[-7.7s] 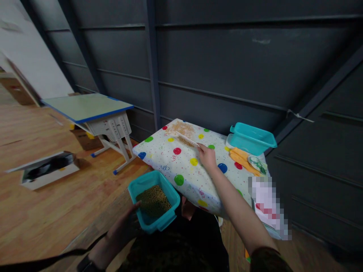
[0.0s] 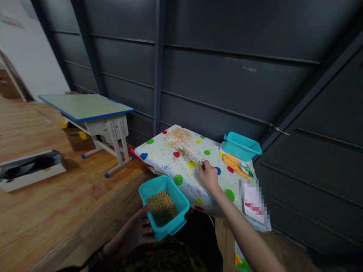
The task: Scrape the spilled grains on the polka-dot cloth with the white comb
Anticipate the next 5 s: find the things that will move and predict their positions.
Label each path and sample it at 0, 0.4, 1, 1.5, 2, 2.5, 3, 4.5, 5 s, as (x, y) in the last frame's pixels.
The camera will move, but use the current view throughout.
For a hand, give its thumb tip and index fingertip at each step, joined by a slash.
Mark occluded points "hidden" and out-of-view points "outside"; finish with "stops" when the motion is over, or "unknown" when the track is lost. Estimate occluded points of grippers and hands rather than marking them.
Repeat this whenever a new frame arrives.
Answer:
white plastic comb: (190, 154) (189, 153) (188, 153) (187, 151) (184, 152) (185, 152) (185, 151) (184, 150) (195, 156)
right hand: (200, 165)/(199, 166) (199, 164)/(198, 164) (197, 164)/(196, 164) (195, 161)/(194, 162) (195, 161)/(194, 163) (197, 159)/(199, 162) (197, 158)/(199, 161) (194, 156)/(198, 159) (205, 163)/(208, 168)

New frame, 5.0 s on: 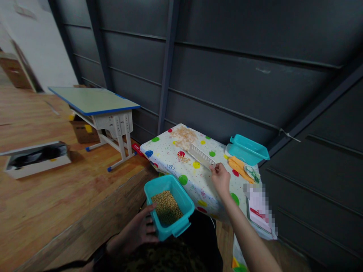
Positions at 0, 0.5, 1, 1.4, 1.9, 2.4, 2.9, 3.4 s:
white plastic comb: (201, 157) (200, 169) (192, 178) (195, 169) (193, 170) (190, 174) (189, 174) (191, 160)
teal container of grains: (169, 206) (170, 201) (171, 197) (171, 196) (167, 194) stops
left hand: (156, 203)/(162, 209) (159, 200)/(161, 207) (162, 197)/(164, 202) (162, 196)/(164, 201) (157, 195)/(160, 200) stops
right hand: (211, 165)/(214, 170) (211, 179)/(211, 182) (204, 193)/(203, 197) (206, 184)/(203, 186) (203, 183)/(201, 185) (200, 187)/(199, 192) (199, 189)/(198, 193) (199, 170)/(199, 174)

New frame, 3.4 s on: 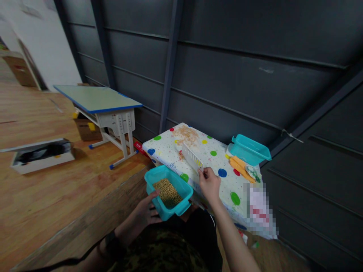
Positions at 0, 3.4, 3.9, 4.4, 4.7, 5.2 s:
white plastic comb: (192, 159) (186, 156) (187, 162) (185, 172) (185, 176) (187, 174)
right hand: (200, 168)/(201, 173) (192, 165)/(192, 168) (193, 172)/(193, 176) (190, 187)/(189, 192) (190, 193)/(189, 197) (194, 189)/(194, 196)

